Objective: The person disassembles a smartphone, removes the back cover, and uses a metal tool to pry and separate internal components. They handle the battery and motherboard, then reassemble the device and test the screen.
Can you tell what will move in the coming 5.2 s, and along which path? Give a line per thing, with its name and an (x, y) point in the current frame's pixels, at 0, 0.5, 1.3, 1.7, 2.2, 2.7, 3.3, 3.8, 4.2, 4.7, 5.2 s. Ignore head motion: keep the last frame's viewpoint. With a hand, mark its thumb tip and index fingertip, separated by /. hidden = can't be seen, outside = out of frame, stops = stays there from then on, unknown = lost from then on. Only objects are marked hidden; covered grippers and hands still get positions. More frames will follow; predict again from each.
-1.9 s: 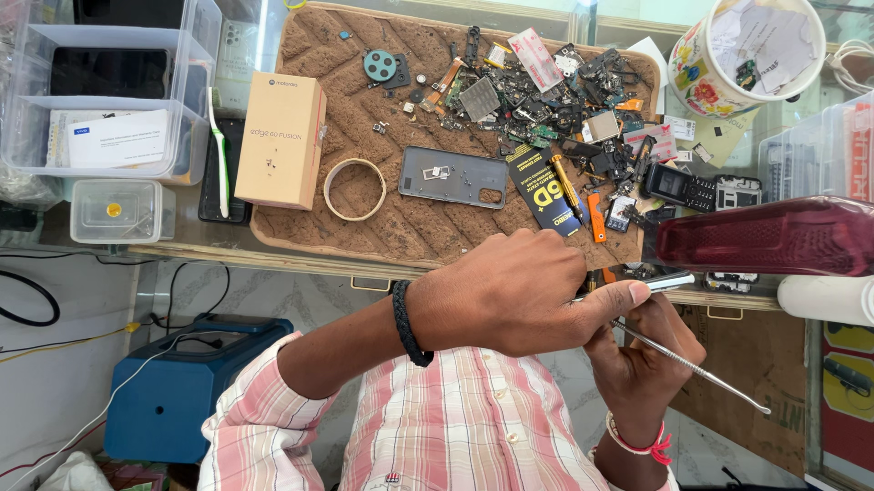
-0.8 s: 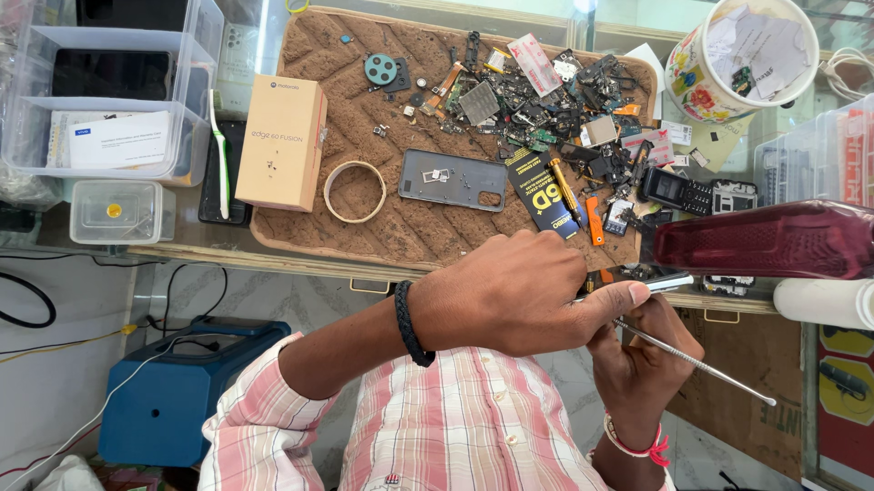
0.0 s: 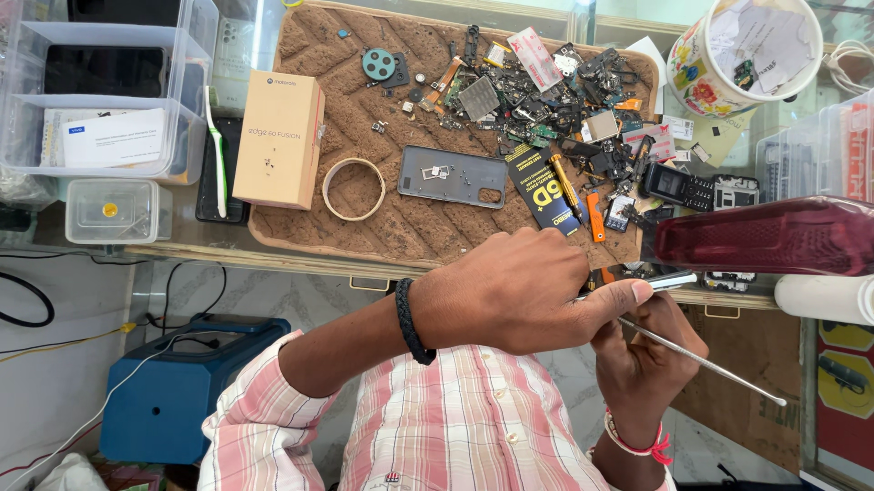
smartphone with back cover removed: (642, 281) (638, 282) (574, 254) (477, 240) (486, 206) (503, 205) (552, 208) (579, 205) (599, 203) (506, 214) (473, 213)
thin metal pry tool: (701, 360) (700, 369) (630, 233) (546, 231) stops
left hand: (642, 291)/(526, 319) (634, 292)/(526, 317) (559, 258)/(496, 300) (474, 205)/(461, 257) (480, 195)/(485, 224) (481, 210)/(469, 193) (529, 236)/(530, 212) (548, 243)/(547, 218) (528, 200)/(544, 150) (479, 206)/(444, 160) (483, 219)/(482, 212)
right hand: (605, 306)/(618, 305) (608, 303)/(625, 311) (581, 260)/(586, 285) (536, 238)/(553, 251) (502, 233)/(485, 220) (502, 218)/(506, 207) (573, 212)/(555, 189) (593, 213)/(587, 191) (616, 218)/(618, 194) (531, 245)/(533, 214) (478, 236)/(486, 208)

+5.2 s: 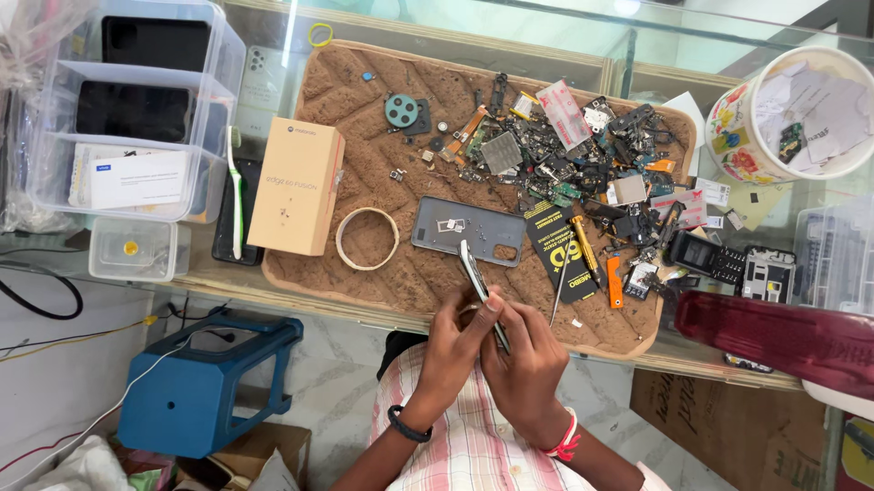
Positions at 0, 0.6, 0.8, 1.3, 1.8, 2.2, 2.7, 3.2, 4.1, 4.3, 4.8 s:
smartphone with back cover removed: (483, 295) (474, 297) (487, 302) (545, 329) (557, 365) (559, 370) (505, 345) (505, 341) (553, 324) (555, 320) (641, 341)
thin metal pry tool: (557, 293) (559, 293) (563, 310) (668, 396) (635, 426) (651, 450) (575, 308) (572, 300) hidden hidden hidden
left hand: (493, 303)/(494, 287) (456, 273)/(497, 293) (482, 280)/(489, 314) (536, 345)/(510, 367) (546, 389)/(537, 369) (545, 396)/(538, 385) (500, 338)/(500, 360) (502, 315)/(507, 339) (527, 324)/(536, 315) (538, 325)/(537, 311) (593, 354)/(607, 335)
right hand: (487, 320)/(496, 297) (550, 305)/(563, 320) (570, 305)/(561, 312) (614, 373)/(624, 364) (568, 389)/(597, 384) (583, 402)/(614, 396) (571, 321)/(576, 324) (558, 312)/(565, 317) (552, 331)/(552, 325) (559, 329)/(569, 327) (662, 346)/(650, 323)

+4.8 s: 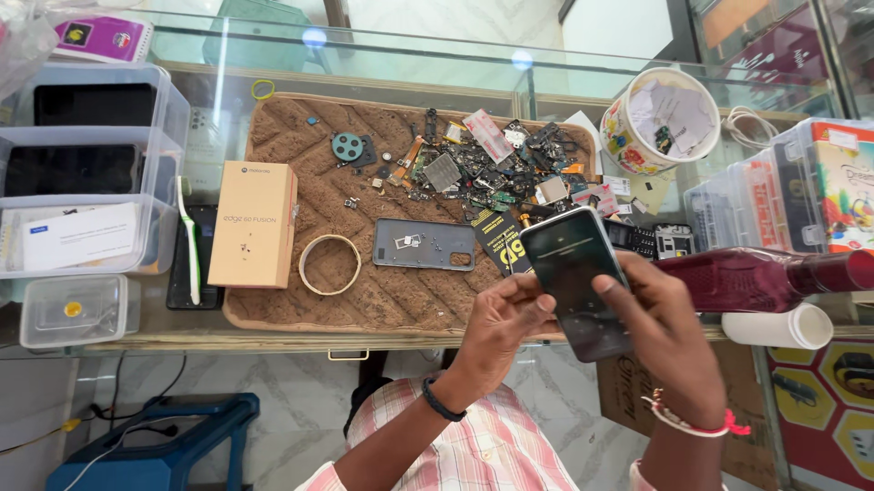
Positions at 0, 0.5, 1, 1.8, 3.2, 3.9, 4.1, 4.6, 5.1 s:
smartphone with back cover removed: (582, 284) (641, 275) (643, 273) (619, 271) (512, 218) (510, 257) (510, 266) (518, 271) (527, 272)
thin metal pry tool: hidden (492, 292) (492, 292) (492, 292) (517, 268) (661, 388) (618, 410) (627, 410) (657, 393)
left hand: (547, 303)/(555, 288) (603, 318)/(602, 288) (600, 316)/(601, 286) (544, 218)/(581, 177) (354, 154)/(425, 158) (359, 211)/(427, 205) (360, 233)/(428, 220) (395, 221)/(448, 217) (416, 217)/(466, 218)
right hand: (599, 282)/(586, 269) (674, 272)/(653, 255) (675, 268)/(659, 244) (641, 259)/(620, 211) (512, 284)/(523, 283) (620, 377)/(637, 359) (578, 381)/(603, 377) (578, 368)/(602, 364) (588, 353)/(620, 329)

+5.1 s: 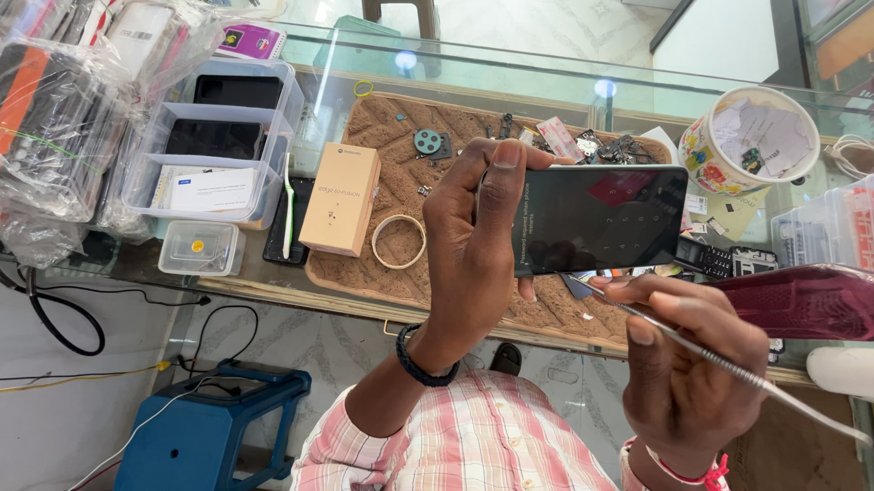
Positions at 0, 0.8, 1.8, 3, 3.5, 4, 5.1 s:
smartphone with back cover removed: (594, 220) (597, 220) (559, 201) (519, 266) (489, 281) (495, 281) (498, 263)
thin metal pry tool: (713, 357) (740, 367) (563, 277) stops
left hand: (505, 157)/(544, 174) (515, 149)/(556, 166) (471, 135)/(509, 149) (499, 275)/(508, 256) (479, 279)/(480, 270) (467, 267)/(471, 266) (466, 251)/(478, 253)
right hand: (645, 313)/(680, 295) (682, 338)/(717, 326) (602, 282)/(663, 273) (542, 281)/(538, 258) (508, 294)/(501, 274) (523, 288)/(521, 274) (525, 272)/(523, 258)

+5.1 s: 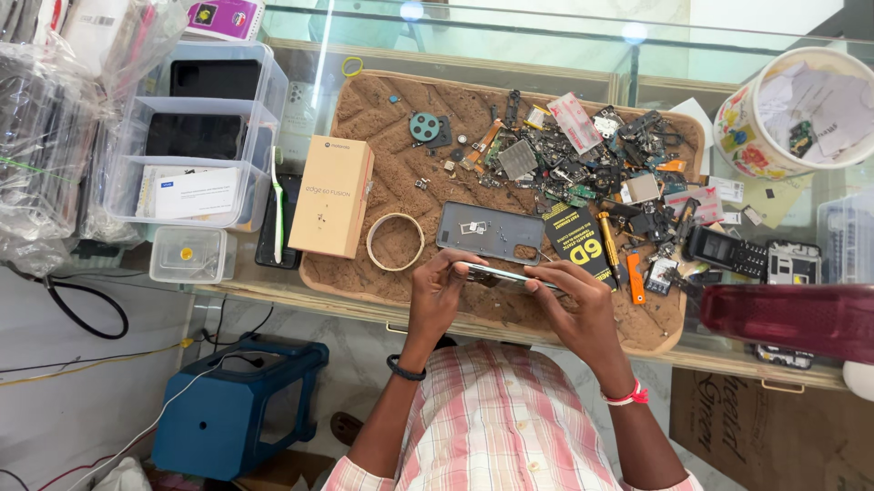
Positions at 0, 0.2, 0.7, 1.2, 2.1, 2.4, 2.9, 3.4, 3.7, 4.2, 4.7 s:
smartphone with back cover removed: (503, 276) (502, 268) (509, 269) (530, 277) (529, 315) (533, 321) (525, 347) (503, 301) (506, 291) (488, 301) (490, 298)
left hand: (467, 263)/(481, 261) (484, 252)/(489, 253) (497, 252)/(495, 252) (514, 223)/(506, 226) (482, 256)/(523, 243) (472, 273)/(521, 246) (481, 312)/(509, 289) (464, 266)/(469, 262) (453, 257)/(460, 253) (443, 292)/(441, 275) (445, 283)/(442, 264)
right hand: (533, 286)/(531, 270) (543, 284)/(528, 269) (553, 287)/(524, 263) (520, 316)/(548, 241) (570, 298)/(502, 300) (573, 297)/(504, 314) (546, 302)/(506, 349) (533, 331)/(539, 307) (531, 321)/(537, 294) (525, 300)/(534, 275) (518, 334)/(532, 281)

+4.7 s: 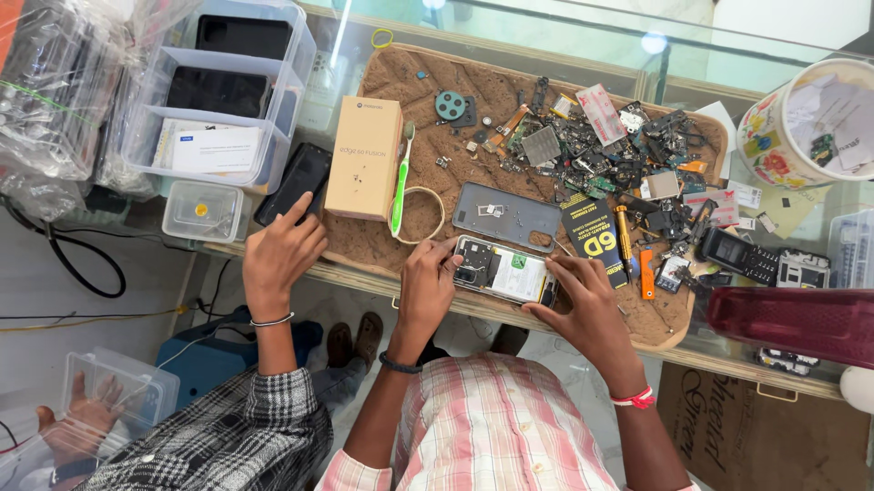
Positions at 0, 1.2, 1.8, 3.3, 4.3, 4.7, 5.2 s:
smartphone with back cover removed: (504, 273) (504, 271) (525, 291) (499, 276) (483, 269) (490, 271) (508, 267)
left hand: (460, 256)/(458, 237) (470, 266)/(473, 242) (494, 286)/(504, 261) (448, 243)/(443, 214) (439, 228)/(457, 230) (413, 234)/(451, 230) (464, 247)/(474, 228)
right hand: (529, 310)/(547, 259) (549, 287)/(542, 266) (561, 299)/(545, 288) (532, 321)/(534, 283) (518, 345)/(526, 295) (549, 304)/(544, 282) (565, 302)/(552, 280)

